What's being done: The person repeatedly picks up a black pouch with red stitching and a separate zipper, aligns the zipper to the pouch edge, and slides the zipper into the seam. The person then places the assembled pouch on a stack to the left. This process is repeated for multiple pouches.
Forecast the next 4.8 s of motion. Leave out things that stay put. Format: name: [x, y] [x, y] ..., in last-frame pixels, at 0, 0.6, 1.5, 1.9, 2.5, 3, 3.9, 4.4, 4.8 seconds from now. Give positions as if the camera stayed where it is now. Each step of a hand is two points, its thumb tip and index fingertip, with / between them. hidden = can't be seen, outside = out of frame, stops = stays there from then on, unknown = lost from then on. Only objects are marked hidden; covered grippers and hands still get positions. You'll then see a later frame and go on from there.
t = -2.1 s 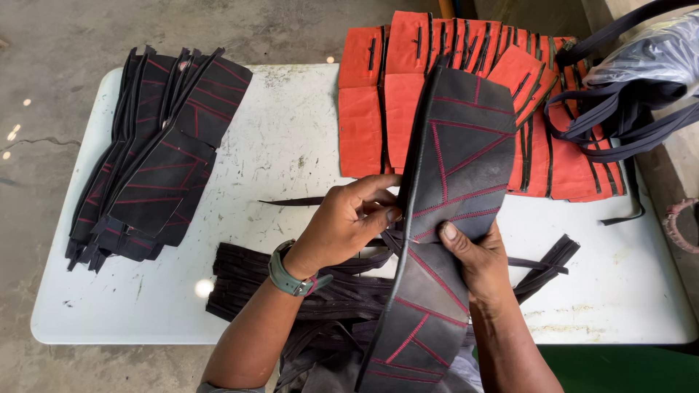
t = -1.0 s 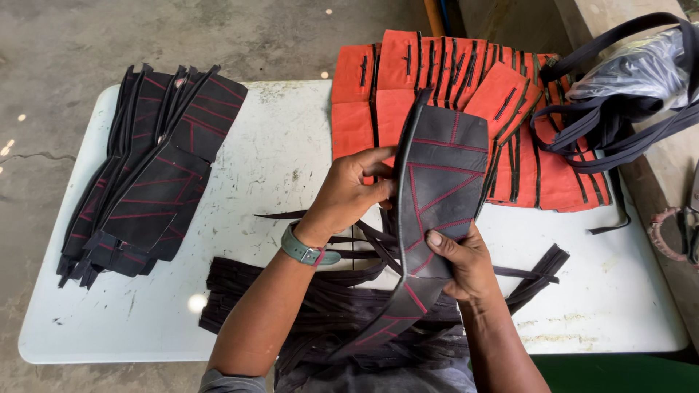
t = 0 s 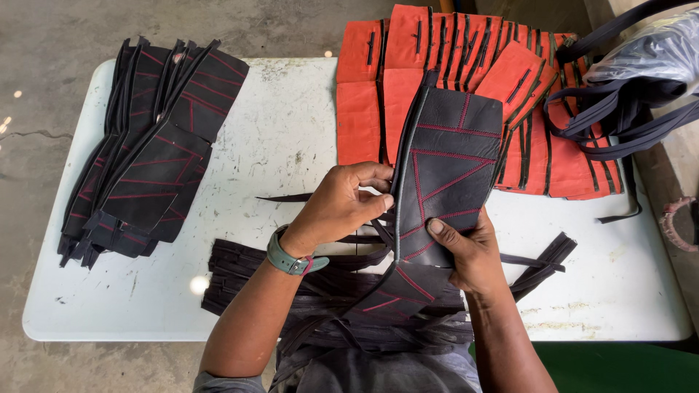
black pouch panel with red stitching: [430, 247] [424, 250] [438, 234] [441, 231] [424, 228] [400, 258] [434, 232] [427, 243] [424, 244]
black zipper strip: [390, 229] [383, 227] [396, 226] [399, 223] [375, 218] [359, 251] [402, 220] [402, 231] [395, 235]
left hand: [392, 199]/[397, 179] [425, 113]/[410, 130] [392, 229]/[402, 209] [387, 239]/[400, 217] [386, 234]/[366, 238] [383, 160]/[360, 179] [404, 221]/[388, 244] [397, 241]/[409, 233] [390, 242]/[395, 237]
right hand: [433, 221]/[443, 190] [425, 230]/[437, 198] [439, 215]/[457, 183] [442, 212]/[461, 183] [417, 227]/[426, 209] [399, 257]/[395, 235] [439, 211]/[451, 188] [420, 259]/[425, 245] [418, 259]/[422, 243]

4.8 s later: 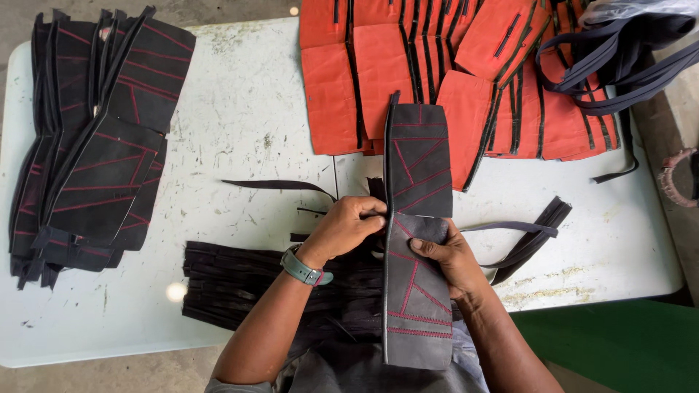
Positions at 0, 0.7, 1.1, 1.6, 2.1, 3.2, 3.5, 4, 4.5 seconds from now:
black pouch panel with red stitching: [419, 222] [417, 221] [388, 171] [397, 185] [398, 186] [399, 171] stops
black zipper strip: [387, 214] [384, 214] [359, 167] [366, 185] [365, 187] [366, 164] stops
left hand: [382, 222]/[388, 215] [389, 219]/[387, 222] [370, 170]/[363, 188] [359, 217]/[365, 197] [360, 238]/[369, 218] [353, 272]/[357, 268] [350, 249]/[347, 262] [351, 298]/[348, 267] [345, 276]/[353, 288]
right hand: [414, 240]/[418, 220] [412, 242]/[417, 218] [383, 237]/[387, 201] [398, 239]/[394, 214] [396, 238]/[391, 211] [388, 222]/[394, 193] [375, 258]/[373, 231] [376, 262]/[377, 235] [369, 261]/[373, 237]

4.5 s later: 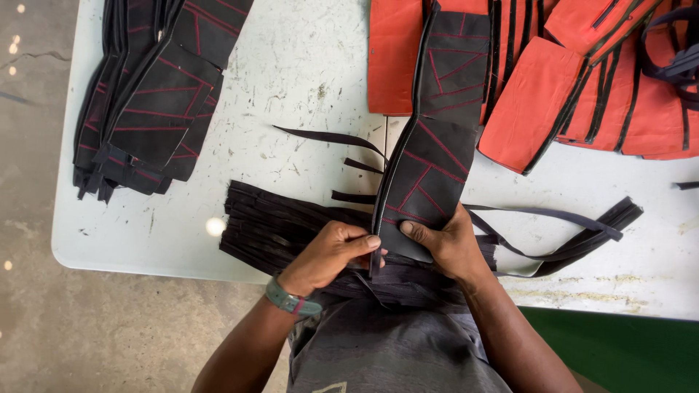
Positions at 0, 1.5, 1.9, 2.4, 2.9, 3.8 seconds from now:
black pouch panel with red stitching: [442, 131] [421, 166] [415, 196] [399, 195] [429, 206] [179, 75]
black zipper strip: [411, 126] [409, 118] [432, 178] [431, 187] [430, 197] [163, 48]
black zipper strip: [355, 140] [355, 140] [355, 140] [355, 140] [355, 140] [426, 173]
left hand: [375, 236]/[381, 250] [408, 150]/[399, 155] [417, 216]/[380, 206] [406, 264]/[415, 199] [360, 261]/[318, 239] [416, 203]/[423, 181]
right hand: [402, 225]/[409, 201] [456, 260]/[470, 198] [465, 213]/[472, 192] [410, 242]/[414, 226] [580, 251]/[611, 250] [438, 200]/[445, 190]

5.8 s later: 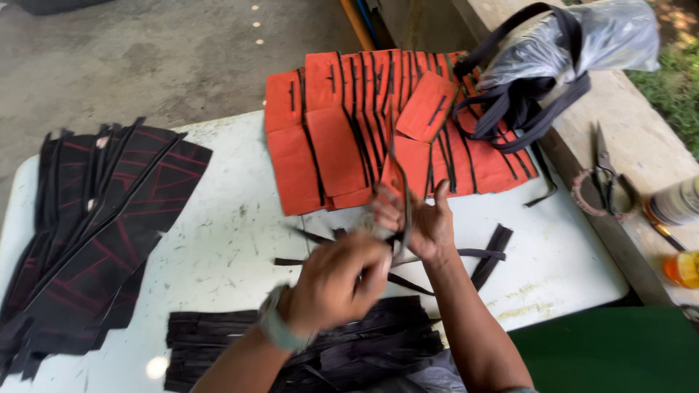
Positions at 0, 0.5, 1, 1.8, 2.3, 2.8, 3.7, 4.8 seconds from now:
black pouch panel with red stitching and orange lining: [399, 186] [427, 199] [398, 236] [339, 283] [341, 284] [357, 276] [376, 271] [374, 241]
black zipper strip: [339, 246] [272, 262] [296, 225] [300, 260] [288, 251] [312, 238] [333, 261] [337, 267]
left hand: [383, 264]/[378, 260] [255, 235]/[242, 213] [279, 206]/[285, 191] [305, 206]/[308, 194] [302, 173]/[315, 168] [313, 214]/[321, 186] [334, 228]/[343, 191] [337, 251]/[345, 220]
right hand: [449, 188]/[396, 183] [450, 216]/[430, 201] [423, 250]/[419, 220] [370, 257]/[371, 218] [373, 276]/[369, 239] [379, 267]/[381, 223] [387, 257]/[396, 212] [382, 243]/[396, 201]

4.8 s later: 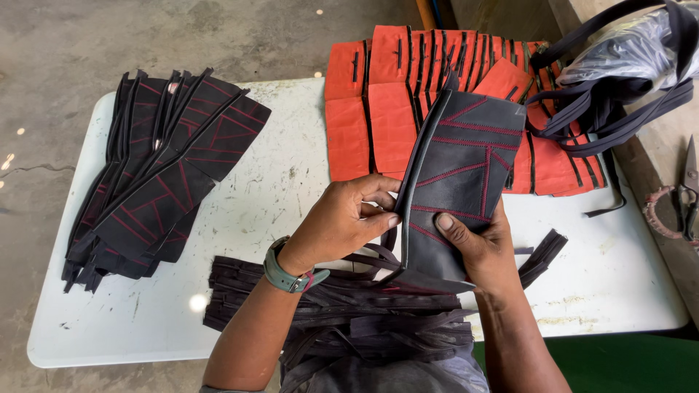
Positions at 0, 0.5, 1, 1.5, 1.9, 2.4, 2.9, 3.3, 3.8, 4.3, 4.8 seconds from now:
black pouch panel with red stitching and orange lining: [453, 207] [466, 196] [422, 229] [416, 255] [408, 251] [408, 255] [393, 259] [400, 265] [408, 261] [382, 268] [407, 242]
black zipper strip: [391, 235] [403, 227] [398, 216] [385, 234] [380, 236] [379, 240] [369, 238] [373, 244] [371, 240] [344, 247] [377, 230]
left hand: [395, 218]/[406, 189] [403, 227]/[408, 215] [411, 193]/[415, 198] [380, 235]/[385, 218] [380, 241]/[384, 227] [379, 248]/[379, 227] [377, 240]/[379, 237] [383, 247]/[375, 260] [389, 198]/[380, 205] [369, 154]/[370, 165] [383, 234]/[377, 255]
right hand: [441, 218]/[458, 178] [449, 203]/[474, 165] [423, 238]/[420, 229] [410, 257]/[406, 248] [401, 255]/[400, 244] [402, 256]/[401, 244] [385, 265]/[384, 249] [403, 247]/[399, 241] [402, 261]/[395, 254] [381, 278]/[376, 267] [412, 230]/[410, 226]

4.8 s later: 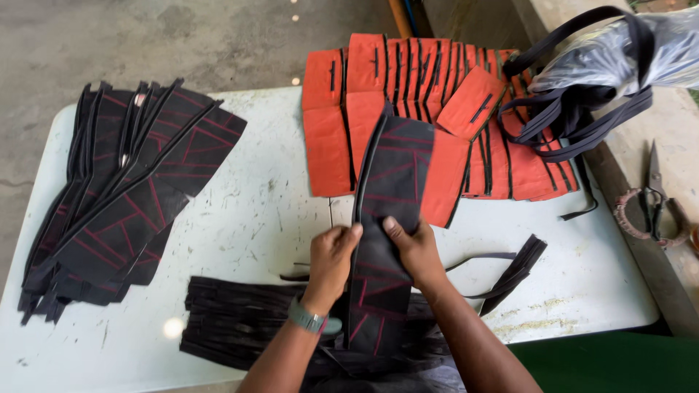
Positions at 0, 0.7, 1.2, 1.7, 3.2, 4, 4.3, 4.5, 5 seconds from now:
black pouch panel with red stitching and orange lining: [387, 235] [380, 245] [383, 238] [367, 221] [376, 222] [372, 218] [372, 217] [372, 214] [376, 211]
black zipper strip: [355, 224] [352, 237] [353, 232] [346, 211] [349, 222] [348, 215] [345, 215] [345, 214] [349, 210]
left hand: [360, 228]/[356, 249] [348, 244]/[350, 236] [348, 246]/[356, 241] [352, 213]/[351, 226] [338, 308]/[342, 281] [334, 281]/[335, 290] [328, 322]/[336, 302] [330, 332]/[332, 305] [337, 326]/[333, 302]
right hand: [390, 223]/[389, 216] [377, 259]/[373, 246] [383, 254]/[378, 241] [368, 274]/[365, 252] [372, 273]/[372, 254] [358, 313]/[354, 295] [359, 310]/[358, 298] [360, 310]/[358, 299] [356, 310]/[359, 289]

